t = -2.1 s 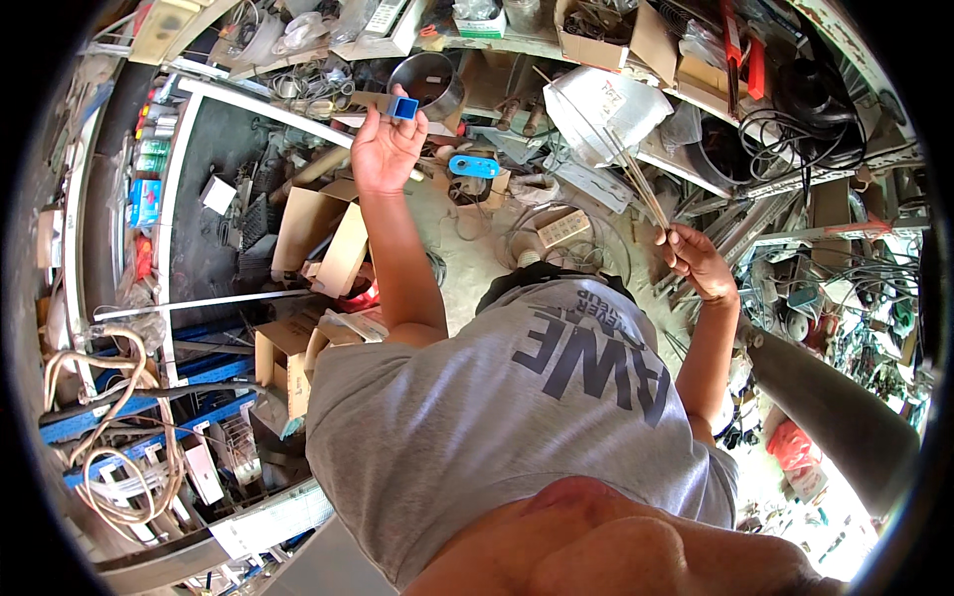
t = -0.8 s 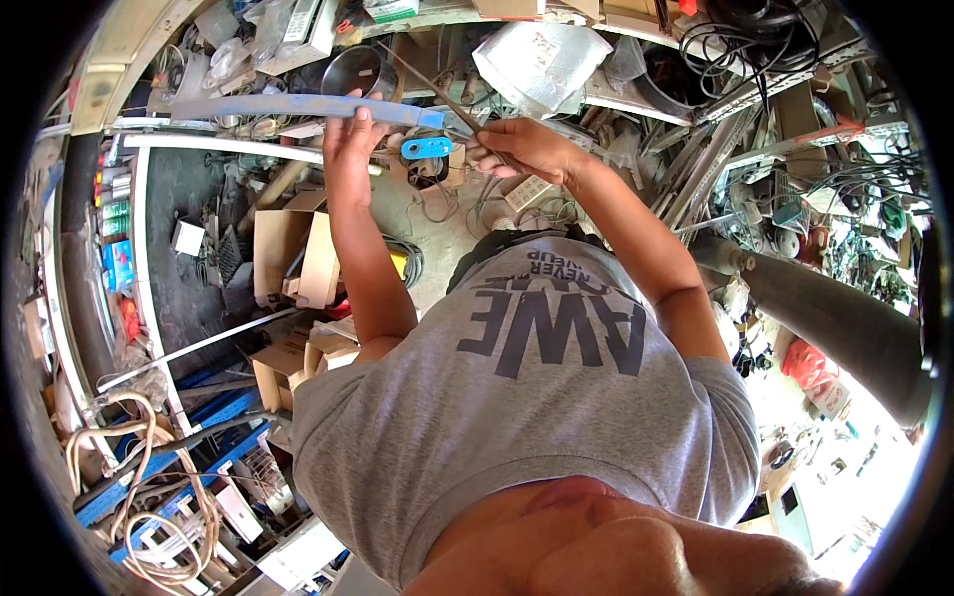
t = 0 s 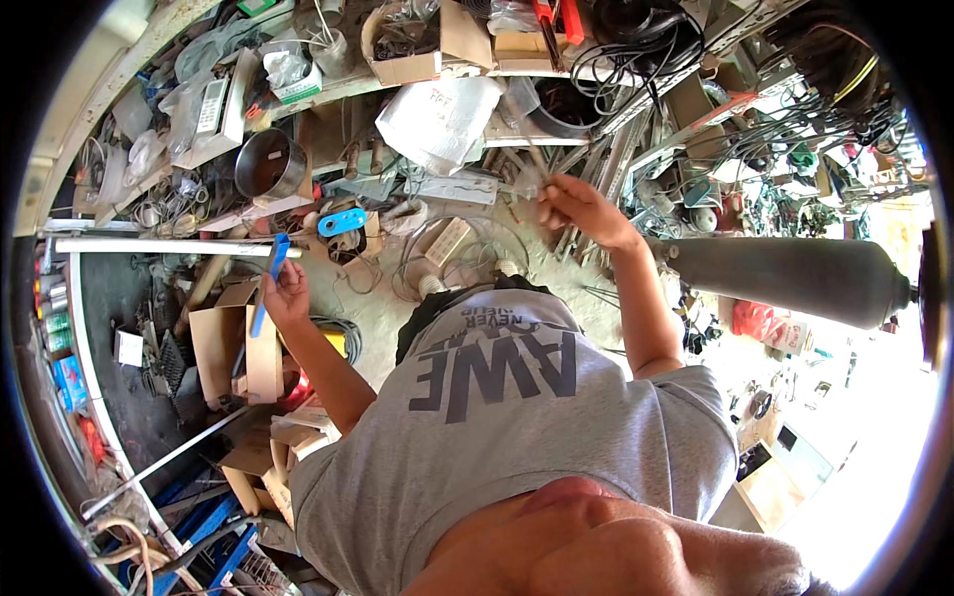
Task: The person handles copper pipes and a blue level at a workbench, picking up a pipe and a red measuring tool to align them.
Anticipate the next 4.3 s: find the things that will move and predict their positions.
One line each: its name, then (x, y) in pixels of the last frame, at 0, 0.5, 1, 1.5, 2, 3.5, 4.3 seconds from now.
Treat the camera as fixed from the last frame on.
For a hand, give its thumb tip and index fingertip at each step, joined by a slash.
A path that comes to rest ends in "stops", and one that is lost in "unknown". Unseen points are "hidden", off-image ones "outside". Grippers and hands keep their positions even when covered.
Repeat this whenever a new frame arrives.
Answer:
blue square plastic tube: (270, 283) (272, 253) stops
bundle of thin copper rods: (529, 145) (586, 92) (568, 56) (555, 42) stops
left hand: (264, 273)/(274, 266) (272, 246)/(281, 238) (271, 253)/(280, 242) (269, 251)/(277, 242) (271, 254)/(280, 244) stops
right hand: (551, 190)/(540, 197) (620, 138)/(600, 143) (590, 89)/(574, 94) (564, 72)/(559, 76) (574, 63)/(569, 59) (591, 65)/(582, 62) (571, 44)/(577, 43)

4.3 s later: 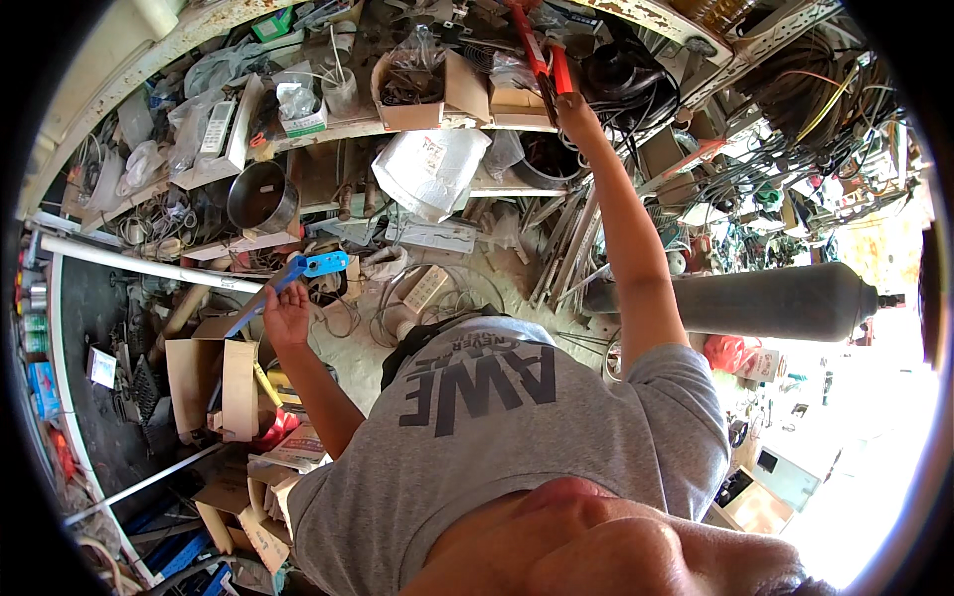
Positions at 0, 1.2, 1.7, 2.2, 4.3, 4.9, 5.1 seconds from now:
right hand: (557, 100)/(562, 99) (554, 108)/(553, 94) (542, 99)/(548, 88) (549, 102)/(556, 100) (557, 118)/(553, 112) (561, 140)/(553, 146) (577, 115)/(583, 121)

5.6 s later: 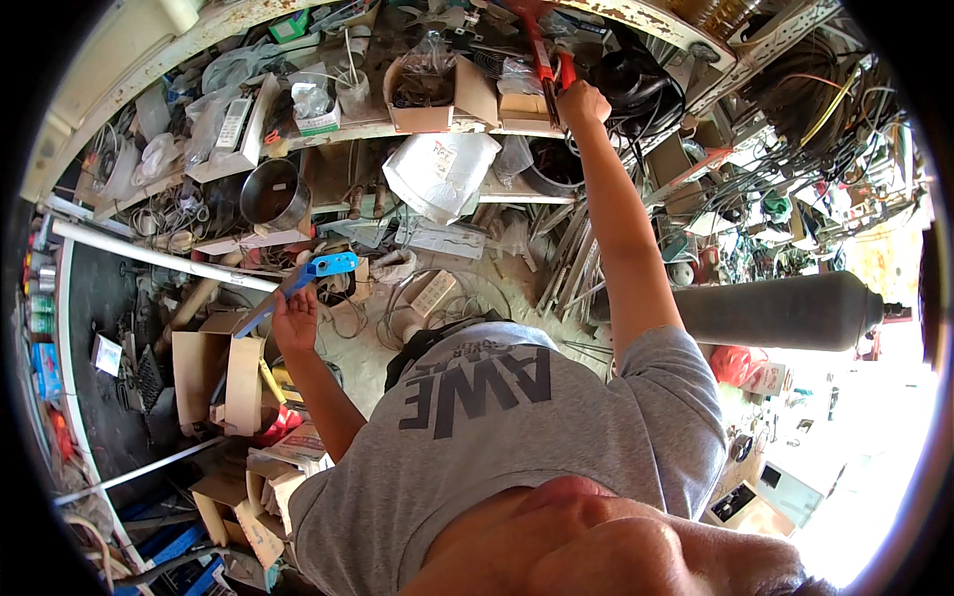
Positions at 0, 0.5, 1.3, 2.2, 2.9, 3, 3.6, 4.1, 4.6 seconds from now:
blue square plastic tube: (274, 301) (270, 304) (274, 301) (265, 243) (250, 261) (255, 260) (213, 269) (184, 302) (170, 334)
left hand: (276, 292)/(287, 287) (267, 297)/(278, 293) (272, 294)/(283, 289) (321, 243)/(310, 229) (288, 260)/(283, 253) (288, 261)/(284, 255) (274, 273)/(262, 262) (272, 307)/(260, 304) (227, 325)/(223, 320)
right hand: (563, 90)/(575, 95) (588, 67)/(594, 58) (584, 95)/(583, 90) (391, 219)/(372, 228) (358, 250)/(344, 263) (356, 254)/(342, 265) (328, 266)/(318, 277) (294, 299)/(287, 313) (312, 309)/(310, 316)

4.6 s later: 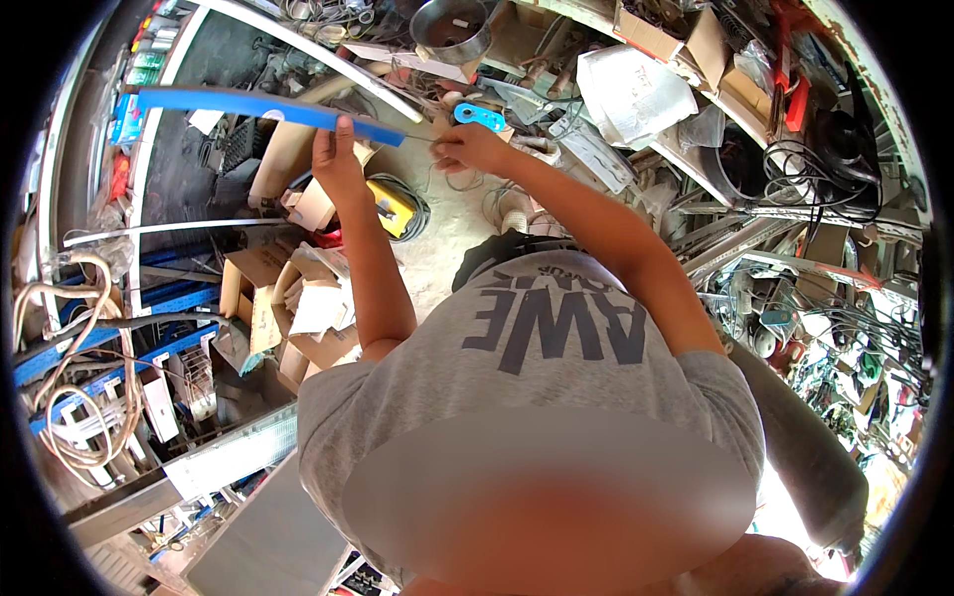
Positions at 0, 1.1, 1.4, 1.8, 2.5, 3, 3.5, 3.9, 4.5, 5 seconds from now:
blue square plastic tube: (276, 109) (380, 141) (380, 161) (378, 175) (539, 124) (612, 140) (608, 214) (611, 182) (584, 106) (584, 106)
single thin copper rod: (425, 139) (782, 140) hidden hidden hidden hidden hidden hidden hidden hidden
left hand: (343, 121)/(341, 115) (375, 133)/(392, 140) (376, 150)/(391, 157) (370, 170)/(388, 170) (551, 138)/(556, 154) (604, 152)/(599, 173) (583, 88)/(584, 77) (611, 70)/(626, 69) (593, 80)/(610, 69) (504, 132)/(512, 106)
right hand: (440, 146)/(434, 151) (784, 163)/(780, 164) (779, 114)/(784, 114) (762, 143)/(778, 140) (602, 161)/(612, 150) (613, 225)/(617, 224) (599, 296)/(602, 291) (600, 256)/(600, 253) (614, 146)/(617, 147) (772, 206)/(788, 207)

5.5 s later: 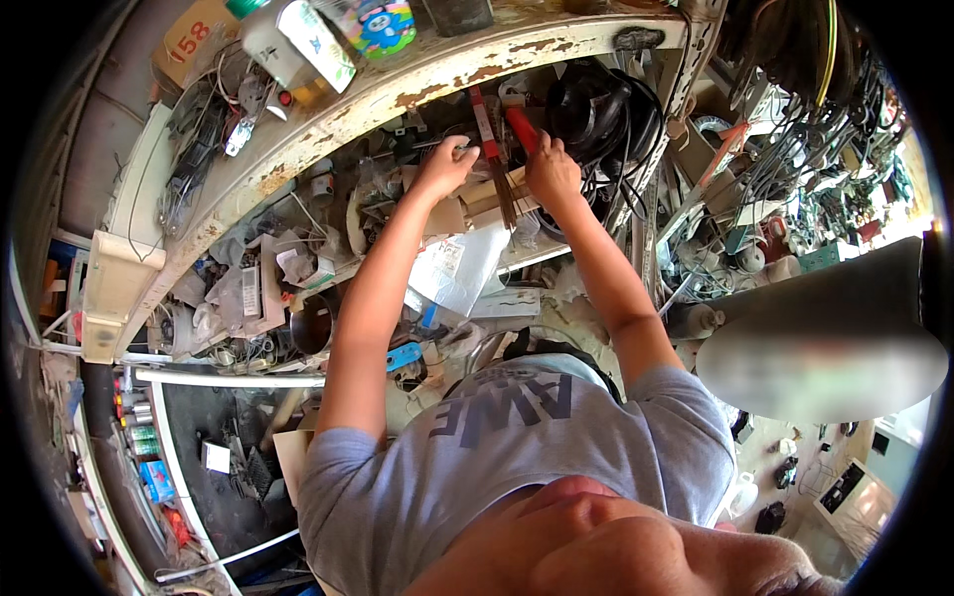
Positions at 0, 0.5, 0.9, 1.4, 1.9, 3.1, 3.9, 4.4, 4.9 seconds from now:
bundle of thin copper rods: (502, 192) (501, 195) (486, 178) (442, 172) (390, 335) (343, 326) (338, 336) (330, 338) (322, 339)
long red labeled rod case: (483, 125) (482, 118) (481, 107) (467, 91) (333, 230) (296, 386) (272, 383) (273, 364) (265, 366)
red plastic case cap: (523, 131) (597, 203) (632, 224) (632, 238) (533, 271) (371, 318) (405, 296) (371, 325) (389, 307)
left hand: (475, 152)/(465, 147) (488, 136)/(478, 148) (488, 115)/(474, 126) (457, 93)/(469, 101) (339, 214)/(348, 224) (302, 350)/(310, 347) (292, 342)/(302, 341) (295, 333)/(311, 327) (288, 332)/(303, 326)
right hand: (533, 158)/(546, 133) (612, 237)/(615, 212) (640, 257)/(644, 235) (642, 270)/(646, 249) (578, 270)/(579, 252) (445, 290)/(452, 263) (469, 256)/(473, 255) (423, 300)/(427, 280) (450, 281)/(447, 273)

